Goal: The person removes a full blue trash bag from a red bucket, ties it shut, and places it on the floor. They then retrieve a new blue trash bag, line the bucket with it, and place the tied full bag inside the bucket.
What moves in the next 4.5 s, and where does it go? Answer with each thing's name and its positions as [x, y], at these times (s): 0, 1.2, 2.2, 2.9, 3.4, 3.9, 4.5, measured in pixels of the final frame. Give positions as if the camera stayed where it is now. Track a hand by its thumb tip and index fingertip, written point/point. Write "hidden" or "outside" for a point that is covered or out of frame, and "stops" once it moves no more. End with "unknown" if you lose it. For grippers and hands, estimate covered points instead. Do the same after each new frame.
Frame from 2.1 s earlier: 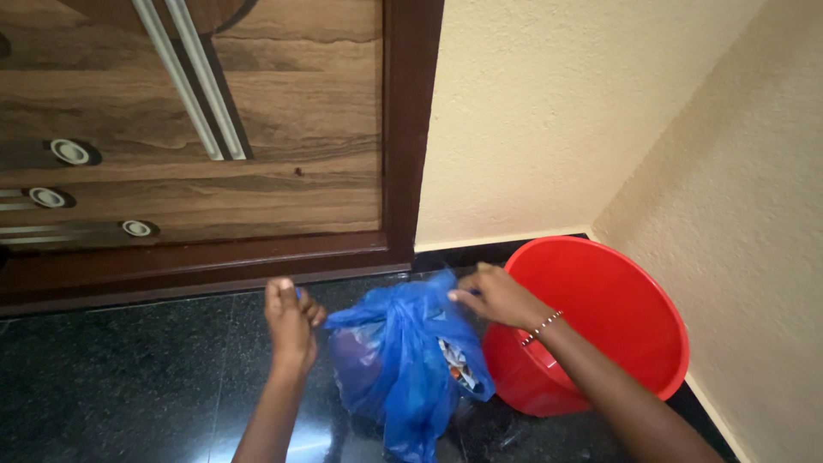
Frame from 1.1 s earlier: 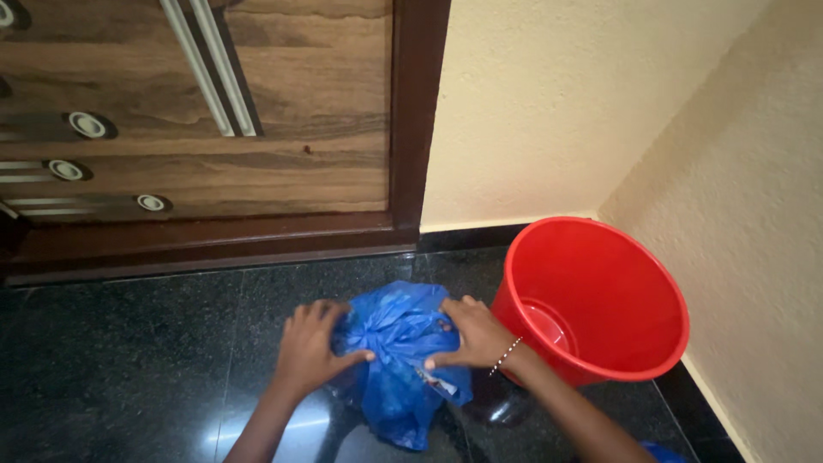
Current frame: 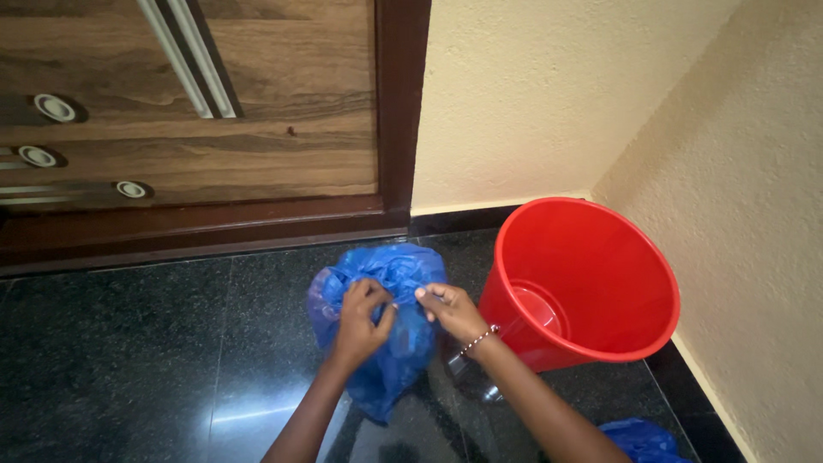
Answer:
full blue trash bag: [381, 322] [393, 334] [397, 324] [384, 312] [384, 342] [396, 349] [389, 347]
left hand: [392, 307]/[389, 301] [379, 300]/[378, 278] [374, 272]/[372, 273] [384, 295]/[372, 276] [424, 343]/[420, 330] [404, 330]/[417, 323] [410, 316]/[410, 277]
right hand: [417, 294]/[416, 303] [391, 277]/[384, 280] [395, 292]/[414, 264] [424, 258]/[425, 267] [407, 265]/[417, 279] [413, 278]/[404, 285] [418, 297]/[411, 286]

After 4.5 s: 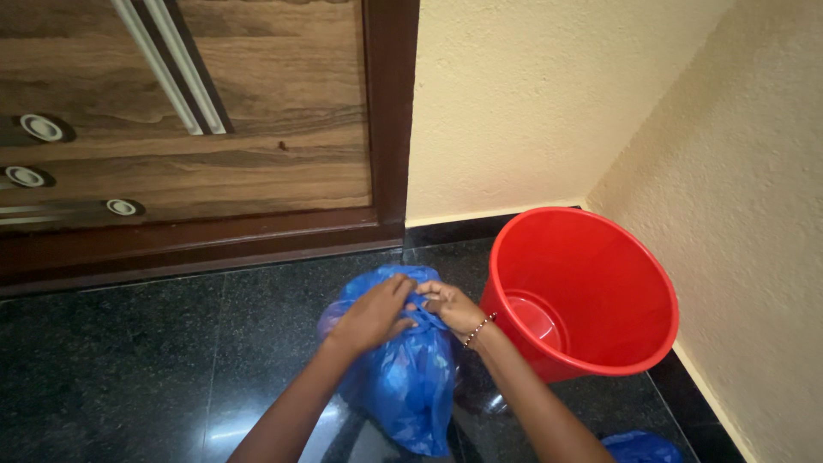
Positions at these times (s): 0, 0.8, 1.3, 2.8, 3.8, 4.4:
full blue trash bag: [393, 356] [406, 352] [406, 340] [401, 371] [407, 379] [409, 383]
left hand: [413, 325]/[413, 286] [394, 302]/[392, 292] [411, 340]/[414, 334] [405, 330]/[410, 310] [412, 321]/[408, 315] [425, 316]/[424, 307]
right hand: [422, 306]/[414, 295] [429, 293]/[430, 303] [440, 287]/[437, 287] [433, 311]/[429, 319] [443, 307]/[444, 307] [433, 318]/[424, 314]

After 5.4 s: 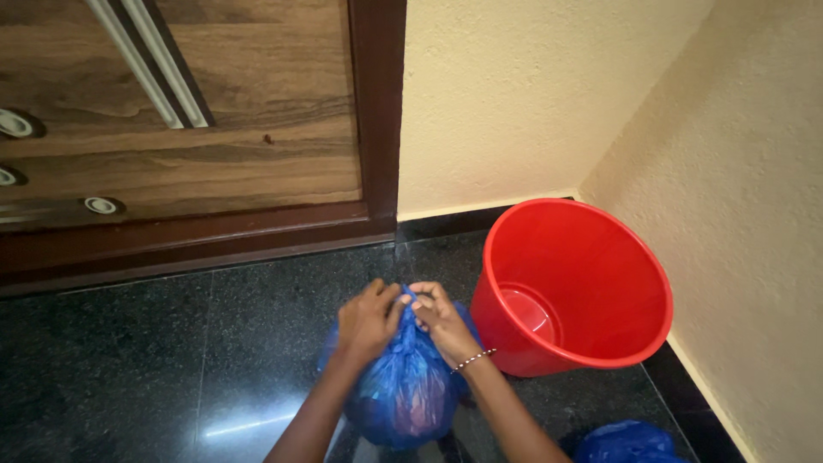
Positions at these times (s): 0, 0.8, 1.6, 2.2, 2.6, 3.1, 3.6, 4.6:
full blue trash bag: [401, 373] [381, 366] [396, 319] stops
empty blue trash bag: [628, 444] [628, 444] [628, 444] [628, 444] outside outside outside [623, 187]
left hand: [404, 300]/[398, 291] [355, 274]/[345, 280] [425, 232]/[420, 203] outside outside/[617, 460] [698, 398]/[695, 394] [822, 417]/outside [465, 139]/[445, 129]
right hand: [414, 306]/[411, 291] [401, 336]/[398, 316] [523, 277]/[517, 257] [646, 454]/[623, 413] outside/[630, 443] [711, 429]/[700, 412] outside [744, 152]/[752, 141]

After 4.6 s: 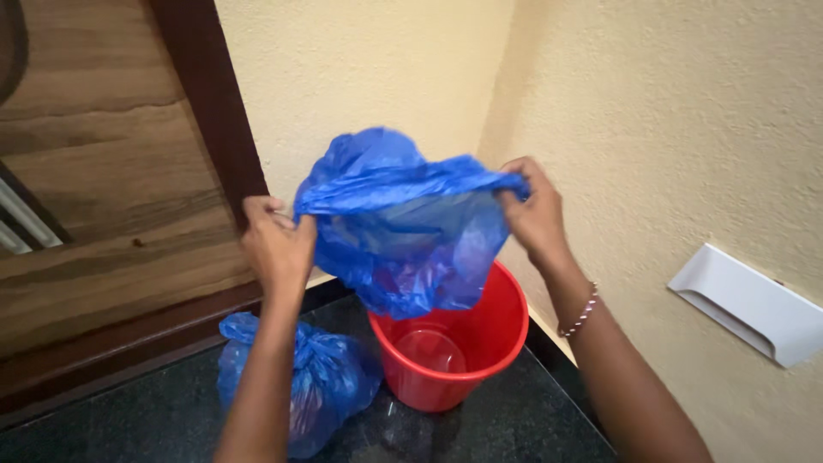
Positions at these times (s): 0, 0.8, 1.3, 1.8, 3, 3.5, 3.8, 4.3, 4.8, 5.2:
empty blue trash bag: [405, 225] [508, 275] [428, 283] [516, 254] [576, 220] [528, 246] [460, 305] [428, 309] [424, 327] [435, 308]
red plastic bucket: [446, 334] [446, 334] [446, 334] [446, 334] [447, 339] [443, 318] stops
left hand: [303, 213]/[285, 208] [392, 212]/[402, 198] [309, 195]/[305, 188] [382, 213]/[392, 207] [368, 323]/[368, 306] [361, 283]/[352, 284] [334, 235]/[337, 238] [396, 323]/[393, 267] [406, 332]/[391, 277] [409, 297]/[388, 255]
right hand: [496, 184]/[497, 176] [419, 244]/[426, 221] [449, 346]/[409, 298] [495, 239]/[522, 178] [657, 154]/[670, 132] [493, 224]/[492, 224] [406, 352]/[395, 303] [430, 456]/[410, 378] [473, 331]/[482, 320] [493, 286]/[494, 277]

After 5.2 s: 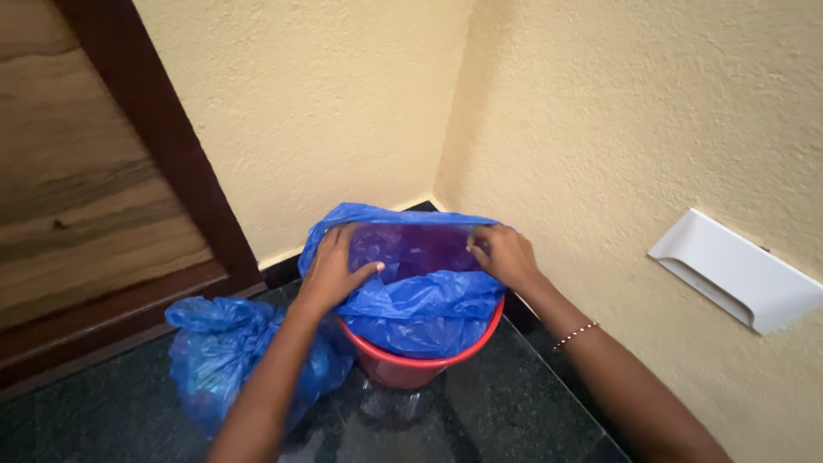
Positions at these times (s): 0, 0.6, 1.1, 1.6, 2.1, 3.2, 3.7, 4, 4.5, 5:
empty blue trash bag: [409, 277] [417, 279] [414, 279] [410, 284] [424, 282] [421, 270] [420, 264] [424, 276] [424, 315] [457, 368]
red plastic bucket: [411, 309] [411, 309] [411, 309] [411, 309] [411, 309] [411, 309] [411, 309] [410, 289] [411, 315] [436, 365]
left hand: [380, 267]/[355, 221] [375, 233]/[356, 220] [362, 236]/[343, 232] [356, 321]/[333, 269] [370, 340]/[363, 301] [363, 348]/[367, 333] [416, 336]/[421, 303] [367, 325]/[368, 307] [353, 304]/[360, 278] [377, 316]/[405, 282]
right hand: [470, 250]/[471, 240] [451, 244]/[455, 221] [452, 240]/[458, 233] [457, 290]/[466, 264] [502, 330]/[490, 322] [484, 374]/[483, 370] [505, 313]/[471, 280] [452, 354]/[446, 337] [417, 320]/[406, 307] [416, 411]/[393, 361]

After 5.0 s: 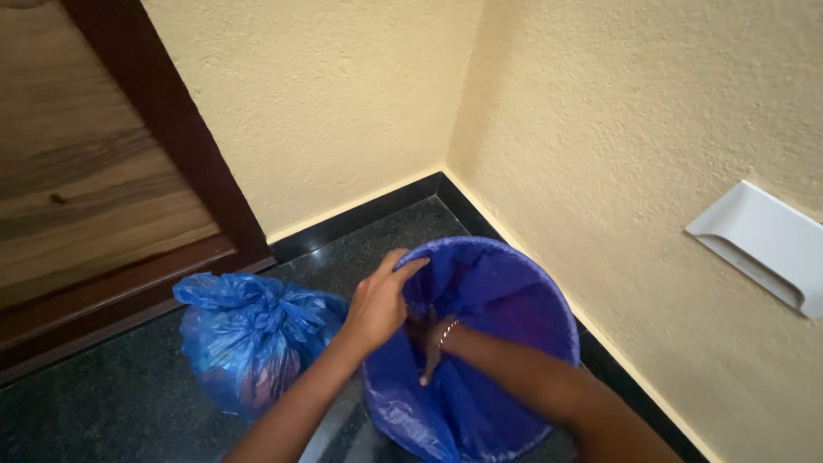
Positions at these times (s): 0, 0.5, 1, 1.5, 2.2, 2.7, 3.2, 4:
empty blue trash bag: [469, 345] [464, 313] [468, 326] [448, 318] [417, 268] [427, 254] [433, 240] [427, 263]
red plastic bucket: [469, 347] [468, 314] [480, 331] [463, 325] [435, 275] [443, 270] [450, 255] [450, 266]
left hand: [393, 292]/[423, 257] [383, 286]/[399, 249] [391, 296]/[409, 257] [372, 294]/[387, 255] [368, 279]/[346, 231] [411, 288]/[393, 271] [388, 263]/[371, 238] [492, 322]/[483, 290]
right hand: [426, 385]/[403, 336] [478, 343]/[457, 314] [453, 375]/[447, 358] [458, 305]/[441, 282] [434, 317]/[435, 299] [461, 327]/[435, 311] [516, 246]/[490, 204] [500, 225]/[513, 210]

